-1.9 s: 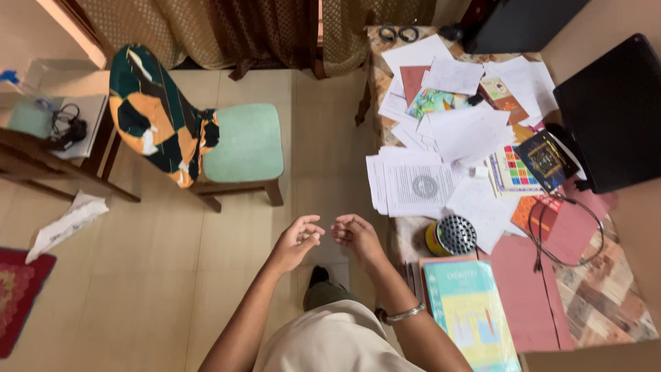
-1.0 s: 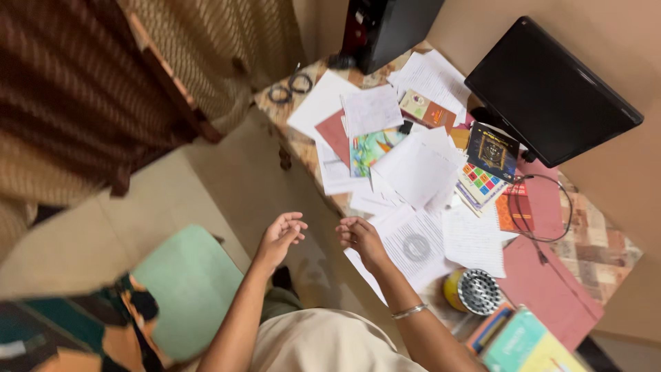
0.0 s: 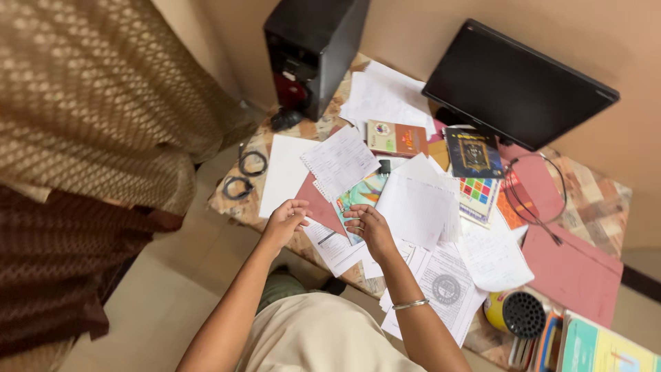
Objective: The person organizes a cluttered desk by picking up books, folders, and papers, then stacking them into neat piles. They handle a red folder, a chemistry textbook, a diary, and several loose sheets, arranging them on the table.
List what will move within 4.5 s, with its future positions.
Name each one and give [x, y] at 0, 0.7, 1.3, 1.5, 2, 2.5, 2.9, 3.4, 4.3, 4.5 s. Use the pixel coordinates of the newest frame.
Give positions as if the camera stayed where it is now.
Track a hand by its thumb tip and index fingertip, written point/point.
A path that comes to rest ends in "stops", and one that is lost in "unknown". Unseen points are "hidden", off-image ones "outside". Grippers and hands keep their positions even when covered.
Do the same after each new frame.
small black charger adapter: [384, 166] [384, 166] [384, 166] [384, 166] [382, 161] [378, 166] [349, 193] [314, 217] [243, 193] [233, 175]
left hand: [302, 213]/[307, 206] [314, 181]/[319, 183] [346, 179]/[349, 180] [367, 170]/[370, 171] [383, 167]/[382, 145] [373, 167]/[378, 153] [343, 194]/[348, 181] [301, 218]/[313, 203] [229, 199]/[233, 186] [219, 178]/[224, 165]
right hand: [361, 214]/[353, 209] [370, 215]/[367, 210] [377, 212]/[373, 207] [391, 192]/[386, 186] [396, 164]/[389, 164] [390, 172]/[390, 170] [351, 195]/[357, 191] [316, 218]/[315, 214] [240, 200]/[241, 199] [231, 185]/[238, 179]

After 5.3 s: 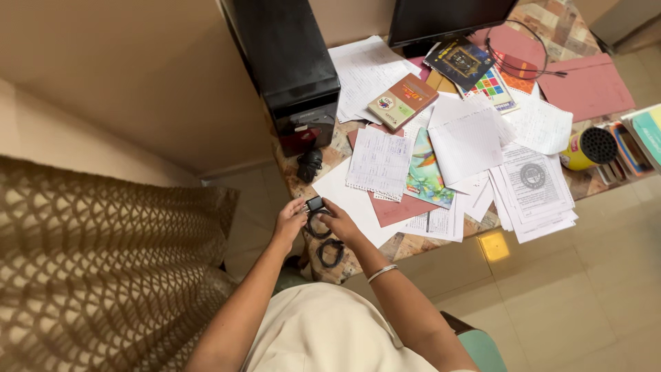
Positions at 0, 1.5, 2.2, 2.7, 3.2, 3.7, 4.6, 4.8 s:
small black charger adapter: [315, 204] [303, 186] stops
left hand: [305, 213]/[302, 199] [390, 266]/[400, 255] [496, 287]/[500, 281] [508, 216]/[510, 212] [504, 164]/[506, 161] [490, 153]/[487, 150] [472, 186]/[468, 181] [453, 172]/[450, 168]
right hand: [317, 215]/[322, 199] [426, 280]/[415, 268] [535, 323]/[520, 309] [564, 257]/[547, 248] [550, 166]/[533, 163] [537, 140]/[520, 141] [537, 163]/[519, 167] [520, 152]/[502, 156]

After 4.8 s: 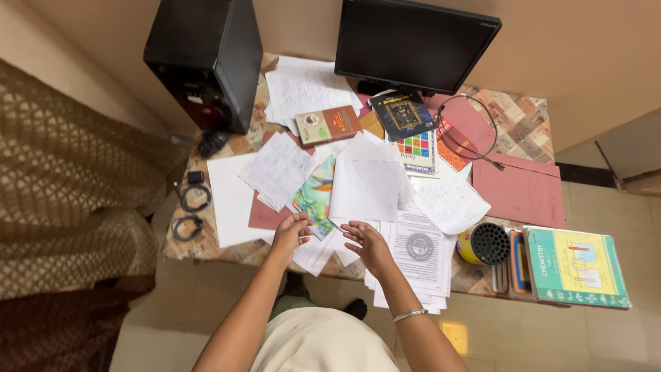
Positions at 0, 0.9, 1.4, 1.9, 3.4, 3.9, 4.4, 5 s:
brown and beige 2025 diary: [327, 125] [319, 119] [338, 106] [356, 218] outside outside outside outside
left hand: [304, 222]/[306, 217] [300, 126]/[305, 133] [294, 102]/[298, 104] [348, 162]/[347, 172] outside outside outside outside
right hand: [363, 226]/[351, 224] [331, 164]/[326, 160] [352, 161]/[340, 157] [407, 220]/[374, 209] outside outside outside outside

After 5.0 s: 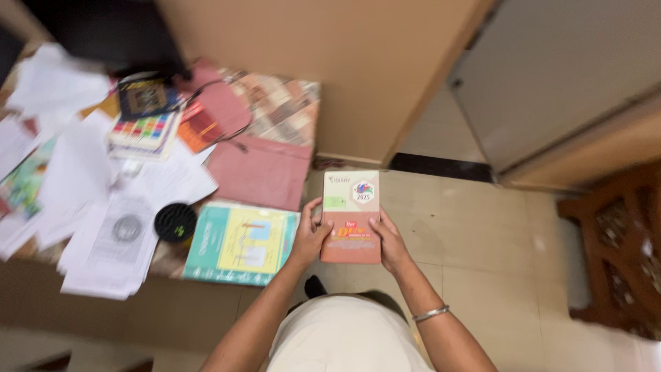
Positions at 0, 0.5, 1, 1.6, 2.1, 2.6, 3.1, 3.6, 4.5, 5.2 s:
brown and beige 2025 diary: [350, 216] [273, 223] [239, 265] stops
book stack with teal chemistry book: [243, 245] [243, 245] [243, 245] [243, 245] [243, 245] [243, 256] [249, 259] stops
pink folder with side flap: [258, 174] [258, 174] [258, 174] [258, 174] [258, 174] [258, 174] [258, 174] [258, 174] [258, 174] [267, 186]
left hand: [331, 222]/[322, 200] [266, 244]/[243, 239] [248, 286]/[223, 295] [244, 291]/[220, 301] [240, 293]/[226, 297] [217, 299]/[211, 297] [225, 318]/[238, 303] [232, 315]/[242, 288] [250, 192]/[235, 201] [270, 201]/[266, 209]
right hand: [371, 220]/[369, 202] [295, 216]/[284, 200] [264, 244]/[242, 236] [254, 238]/[245, 243] [255, 232]/[249, 231] [251, 235]/[245, 231] [248, 222]/[250, 225] [255, 223]/[257, 241] [262, 155]/[257, 166] [272, 143]/[272, 147]

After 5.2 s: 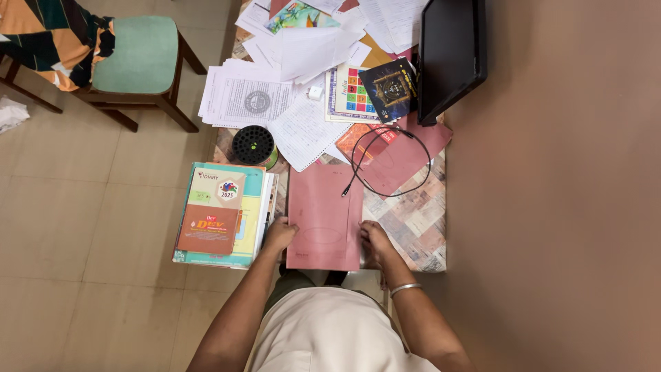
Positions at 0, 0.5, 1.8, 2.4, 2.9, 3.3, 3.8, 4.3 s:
pink folder with side flap: [324, 217] [326, 222] [324, 197] [331, 197] [327, 199] [315, 204] [322, 214] [321, 228]
left hand: [298, 226]/[293, 222] [297, 221]/[296, 212] [287, 196]/[288, 187] [301, 214]/[296, 193] [285, 211]/[290, 197] [290, 212]/[292, 199] [294, 218]/[284, 202] [290, 235]/[280, 209]
right hand: [361, 222]/[360, 222] [353, 232]/[358, 229] [365, 216]/[364, 204] [365, 191]/[368, 192] [371, 199]/[368, 195] [379, 192]/[355, 191] [357, 218]/[358, 209] [355, 239]/[365, 217]

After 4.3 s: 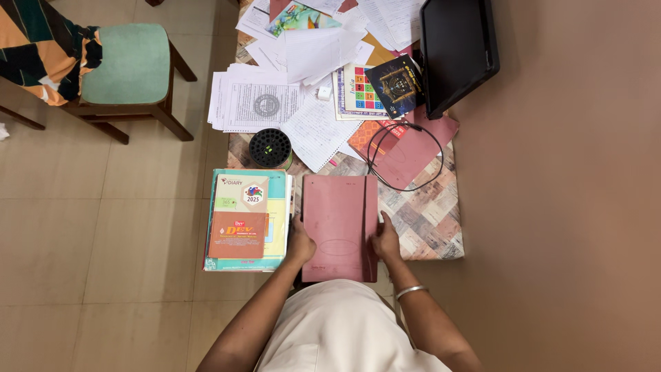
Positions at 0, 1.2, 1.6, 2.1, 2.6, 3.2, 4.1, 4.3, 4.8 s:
pink paper folder: [414, 151] [414, 151] [414, 151] [427, 146] [430, 142] [433, 152] [433, 222] [405, 257] [344, 348]
left hand: [309, 237]/[297, 212] [325, 247]/[312, 221] [328, 244]/[314, 218] [330, 243]/[316, 216] [329, 244]/[317, 216] [326, 241]/[316, 218] [357, 241]/[351, 211] [349, 234]/[368, 229] [316, 275]/[321, 225]
right hand: [373, 236]/[381, 213] [365, 234]/[366, 217] [419, 191]/[417, 190] [416, 176]/[408, 178] [411, 180]/[408, 176] [411, 186]/[411, 188] [456, 217]/[449, 217] [454, 243]/[446, 242] [421, 292]/[414, 269]

